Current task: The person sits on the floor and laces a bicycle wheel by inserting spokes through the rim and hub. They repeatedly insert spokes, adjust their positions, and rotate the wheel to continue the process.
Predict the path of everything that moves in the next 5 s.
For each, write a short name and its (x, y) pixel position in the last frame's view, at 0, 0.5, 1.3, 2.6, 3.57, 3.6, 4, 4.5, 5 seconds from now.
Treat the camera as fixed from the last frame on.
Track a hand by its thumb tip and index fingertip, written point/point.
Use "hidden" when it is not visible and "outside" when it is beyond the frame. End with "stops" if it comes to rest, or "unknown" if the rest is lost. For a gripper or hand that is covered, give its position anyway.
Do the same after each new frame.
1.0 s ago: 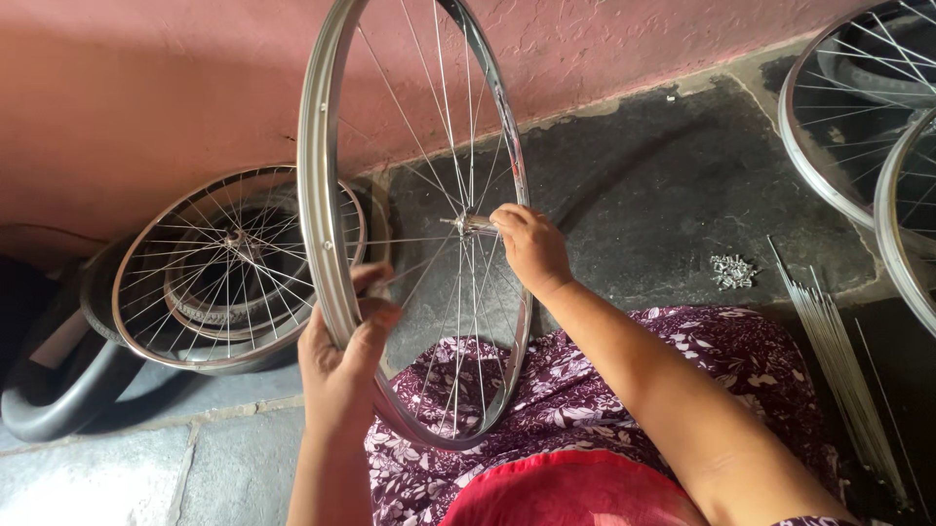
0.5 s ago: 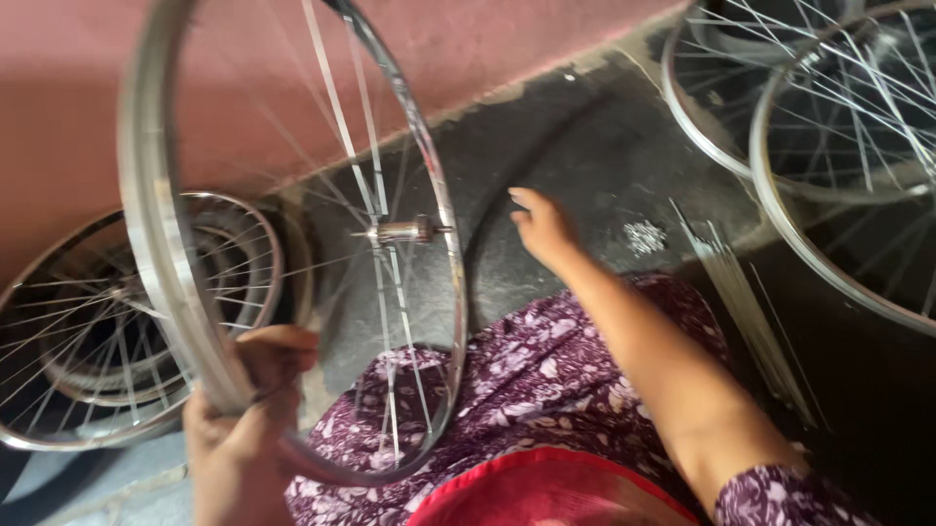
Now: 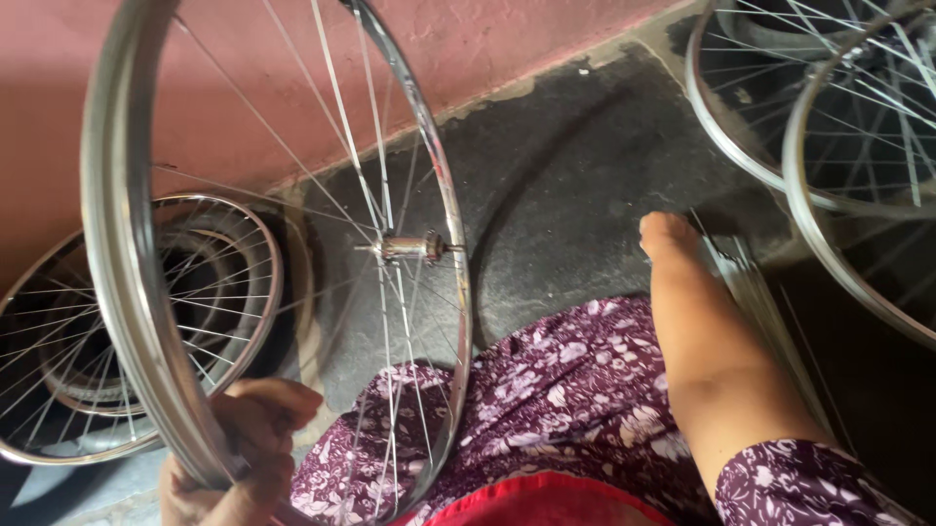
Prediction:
partly laced silver bicycle wheel: (300, 241) (317, 250) (383, 239) (373, 242) (352, 255) (351, 255) (338, 259) (358, 252) (384, 235)
left hand: (278, 463)/(267, 442) (307, 460)/(289, 434) (412, 328)/(437, 303) (435, 276)/(448, 262) (427, 284)/(443, 264) (426, 286)/(442, 266) (420, 279)/(444, 270) (419, 294)/(435, 276) (424, 285)/(437, 274)
right hand: (645, 233)/(653, 229) (634, 226)/(634, 216) (475, 481)/(470, 468) (477, 303)/(465, 288) (426, 335)/(404, 324) (429, 336)/(405, 327) (443, 343)/(398, 323) (503, 413)/(518, 359) (518, 424)/(498, 351)

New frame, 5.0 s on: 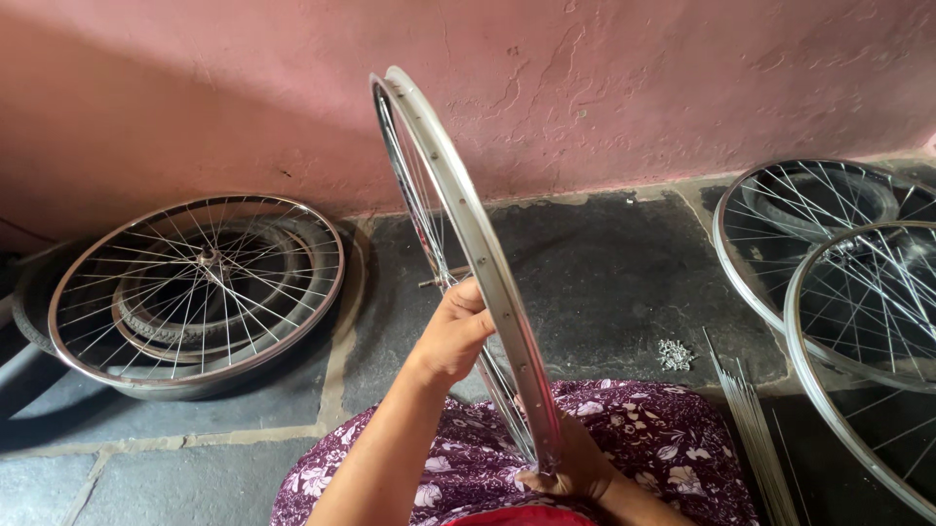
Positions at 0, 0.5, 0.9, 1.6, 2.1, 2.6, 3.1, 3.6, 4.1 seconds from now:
partly laced silver bicycle wheel: (467, 272) (464, 273) (466, 272) (463, 272) (428, 266) (422, 268) (390, 269) stops
left hand: (502, 310)/(510, 307) (496, 314)/(505, 315) (496, 315)/(507, 312) (497, 307)/(511, 306) (438, 324)/(384, 259) (393, 357)/(363, 270) (338, 410)/(304, 326) (346, 402)/(323, 319) (332, 385)/(308, 297)
right hand: (521, 475)/(519, 402) (519, 477)/(516, 404) (511, 479)/(515, 403) (510, 480)/(509, 421) (445, 489)/(442, 425) (465, 492)/(443, 446) (756, 448)/(772, 441) (796, 495)/(804, 499) (753, 428)/(760, 412)

